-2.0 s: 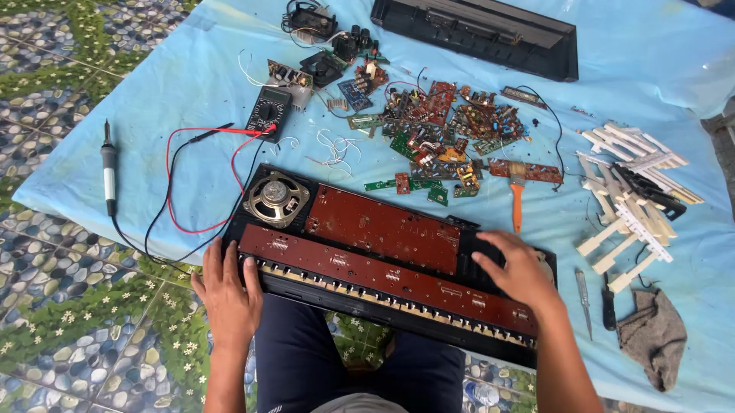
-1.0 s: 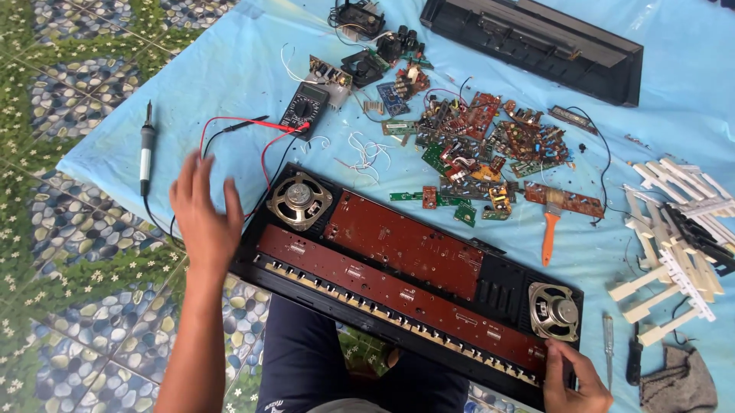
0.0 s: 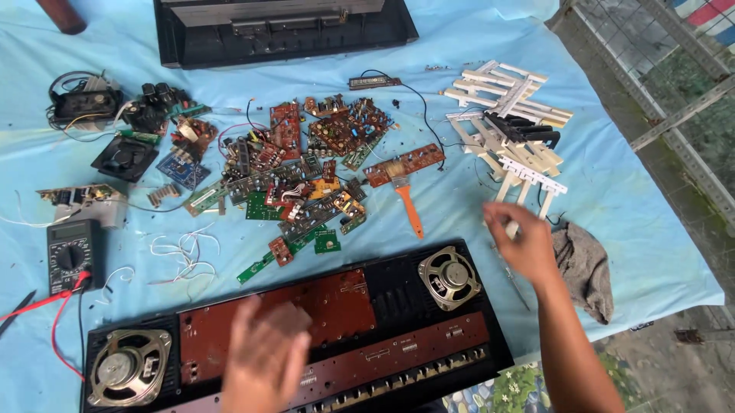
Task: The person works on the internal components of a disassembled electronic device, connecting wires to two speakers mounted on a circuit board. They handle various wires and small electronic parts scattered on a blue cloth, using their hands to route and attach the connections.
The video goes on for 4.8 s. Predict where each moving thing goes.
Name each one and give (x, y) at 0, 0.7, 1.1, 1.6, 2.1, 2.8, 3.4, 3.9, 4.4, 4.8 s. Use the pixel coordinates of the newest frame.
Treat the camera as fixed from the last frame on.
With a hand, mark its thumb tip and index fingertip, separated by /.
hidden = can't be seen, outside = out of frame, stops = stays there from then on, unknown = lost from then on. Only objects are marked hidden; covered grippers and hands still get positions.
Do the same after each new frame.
long thin white wire: hidden hidden (518, 50) (478, 182) (412, 397) (449, 399) (423, 375) (370, 364) (298, 321) (298, 334)
left hand: (303, 336)/(307, 320) (337, 361)/(343, 359) (336, 356)/(342, 359) (335, 364)/(336, 352) outside outside outside outside (162, 363)/(151, 373) (136, 405)/(137, 394)
right hand: (492, 220)/(484, 207) (492, 107)/(488, 109) (568, 61)/(563, 66) (586, 121)/(582, 123) (425, 403)/(420, 398) (544, 363)/(540, 361) (574, 331)/(576, 331) (528, 309)/(530, 305) (439, 288)/(438, 280) (442, 292)/(440, 288)

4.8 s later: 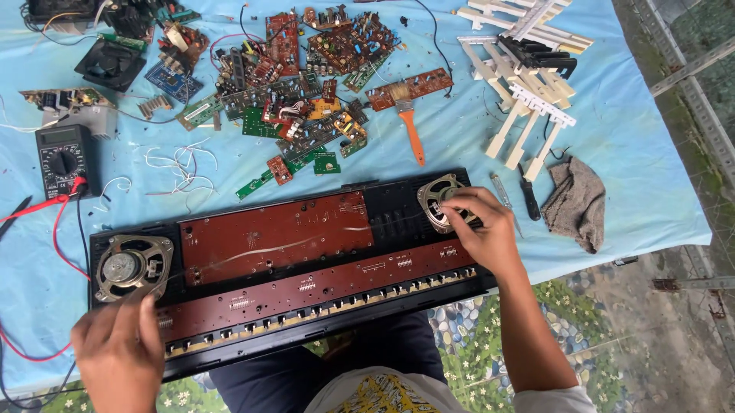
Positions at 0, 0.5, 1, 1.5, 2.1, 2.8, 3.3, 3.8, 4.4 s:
long thin white wire: (301, 242) (272, 276) (257, 304) (263, 303) (256, 305) (264, 310) (290, 346) (291, 351) (301, 345)
left hand: (146, 299)/(147, 290) (363, 314)/(361, 302) (356, 320)/(359, 312) (353, 297)/(365, 296) (355, 300)/(366, 294) (364, 312)/(372, 300) (390, 335)/(396, 327) (375, 328)/(381, 313) (386, 309)/(395, 300)
right hand: (445, 209)/(443, 205) (364, 311)/(359, 307) (372, 314)/(370, 309) (380, 287)/(374, 269) (369, 285)/(369, 283) (378, 290)/(376, 292) (427, 254)/(424, 254) (410, 263)/(405, 258) (412, 254)/(412, 251)

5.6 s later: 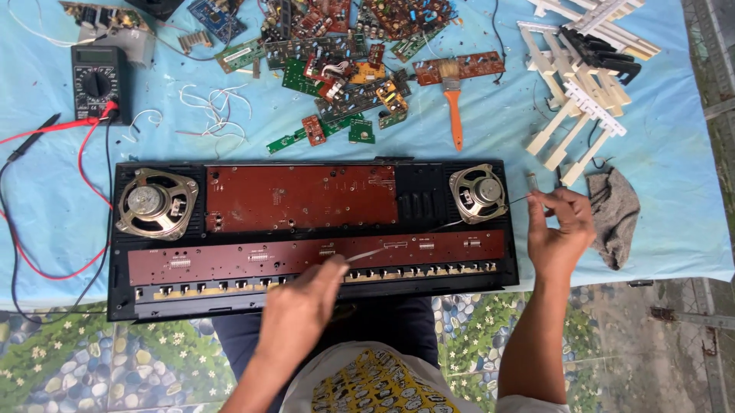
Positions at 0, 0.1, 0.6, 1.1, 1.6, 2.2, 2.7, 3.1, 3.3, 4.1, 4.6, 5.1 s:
long thin white wire: (367, 254) (337, 244) (327, 200) (289, 198) (287, 208) (324, 213) (327, 219) (331, 217) (335, 211) (330, 176) (344, 208) (335, 198)
left hand: (337, 278)/(343, 275) (301, 257)/(311, 256) (273, 234)/(270, 230) (227, 207)/(225, 210) (189, 214)/(190, 212) (194, 229)/(200, 220) (197, 231)/(203, 223) (209, 219)/(215, 209) (210, 212)/(216, 204) (190, 181)/(196, 169) (232, 207)/(234, 194) (229, 217)/(235, 205)
right hand: (534, 194)/(535, 195) (515, 199)/(517, 195) (473, 198)/(469, 195) (466, 197)/(463, 193) (461, 199)/(458, 196) (471, 201)/(470, 198) (466, 198)/(463, 196) (469, 197)/(467, 192) (466, 196)/(466, 195) (474, 197)/(469, 197) (468, 195)/(464, 191) (473, 189)/(474, 189)

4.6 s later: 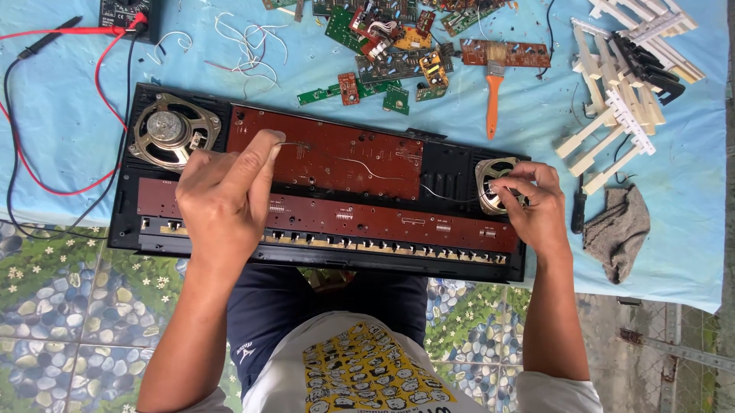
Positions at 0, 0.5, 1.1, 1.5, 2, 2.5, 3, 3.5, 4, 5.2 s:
long thin white wire: (377, 176) (370, 164) (370, 160) (370, 178) (374, 199) (376, 210) (374, 198) stops
left hand: (273, 150)/(278, 137) (267, 160)/(275, 149) (250, 158)/(260, 151) (246, 164)/(259, 157) (258, 184)/(268, 177) (258, 201)/(267, 195) stops

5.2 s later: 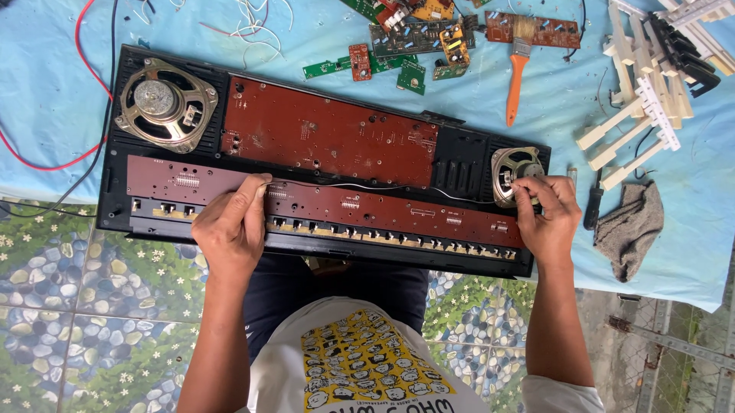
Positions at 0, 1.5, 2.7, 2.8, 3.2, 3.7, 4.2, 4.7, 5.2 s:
long thin white wire: (385, 188) (382, 183) (382, 173) (381, 173) (380, 170) (380, 167) (380, 166) (380, 163) (381, 154)

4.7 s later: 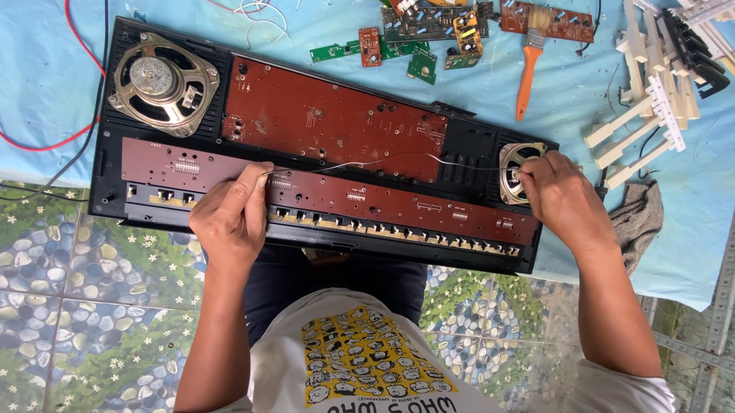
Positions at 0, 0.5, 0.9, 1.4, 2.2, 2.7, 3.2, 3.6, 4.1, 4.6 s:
long thin white wire: (390, 156) (392, 146) (392, 141) (391, 141) (392, 139) (392, 171) (371, 189) (318, 189) (247, 164) hidden
left hand: (257, 175)/(264, 164) (257, 175)/(265, 164) (258, 174)/(265, 163) (258, 175)/(265, 166) (256, 174)/(263, 163) (258, 175)/(265, 164) (287, 195)/(298, 183) (288, 207)/(301, 194) (168, 181)/(169, 162) (119, 145)/(81, 107)
right hand: (522, 175)/(529, 176) (522, 174)/(526, 172) (518, 173)/(525, 173) (516, 172)/(522, 172) (516, 170)/(523, 169) (521, 181)/(525, 176) (511, 210)/(538, 181) (342, 198)/(334, 192) (279, 158)/(272, 158) (230, 111)/(220, 102)

